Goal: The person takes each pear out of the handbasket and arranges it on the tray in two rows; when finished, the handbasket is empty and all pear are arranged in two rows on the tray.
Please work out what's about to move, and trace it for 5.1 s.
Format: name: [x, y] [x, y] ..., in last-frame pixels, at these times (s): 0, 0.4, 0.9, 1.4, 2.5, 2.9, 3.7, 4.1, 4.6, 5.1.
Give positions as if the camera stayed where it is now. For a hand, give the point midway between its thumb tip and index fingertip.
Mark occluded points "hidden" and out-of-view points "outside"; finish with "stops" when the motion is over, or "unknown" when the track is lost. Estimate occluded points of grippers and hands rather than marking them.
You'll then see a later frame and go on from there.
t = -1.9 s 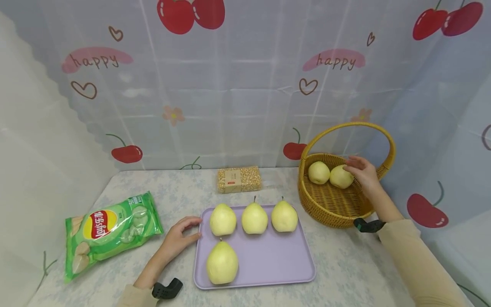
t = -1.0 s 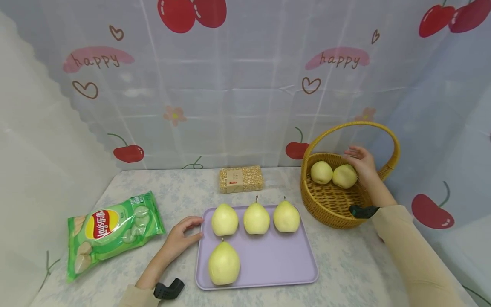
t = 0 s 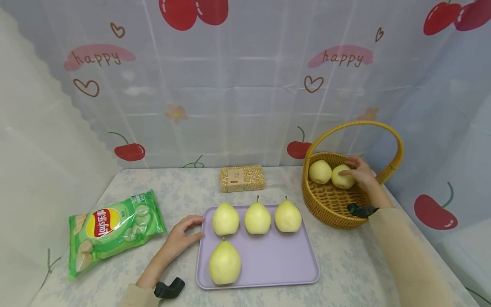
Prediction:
pale yellow pear: [343, 177] [343, 177] [344, 173] [344, 165] [287, 213] [267, 241] [263, 258] stops
right hand: [346, 163] [343, 169] [345, 162] [347, 156] [287, 207] [266, 236] [259, 255] [258, 255] [260, 252] [258, 257]

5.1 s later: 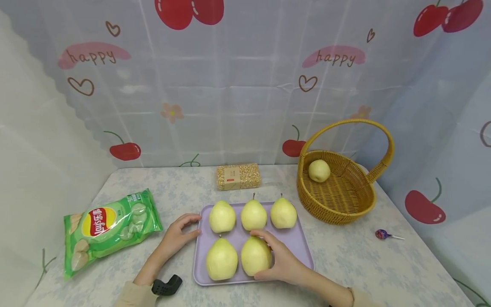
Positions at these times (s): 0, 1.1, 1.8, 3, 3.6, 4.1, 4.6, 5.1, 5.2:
right hand: [254, 253] [255, 250] [281, 205] [337, 143] [333, 145] [332, 151] [326, 156] [323, 162] [323, 162]

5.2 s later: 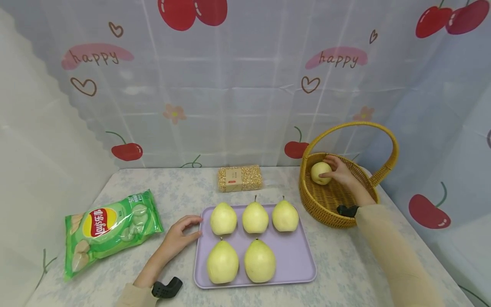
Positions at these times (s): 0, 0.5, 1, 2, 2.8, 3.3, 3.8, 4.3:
pale yellow pear: [321, 173] [321, 173] [323, 169] [329, 173] [306, 224] [296, 250] [294, 254] [296, 257]
right hand: [325, 164] [325, 166] [328, 161] [333, 165] [310, 219] [299, 244] [296, 248] [296, 248]

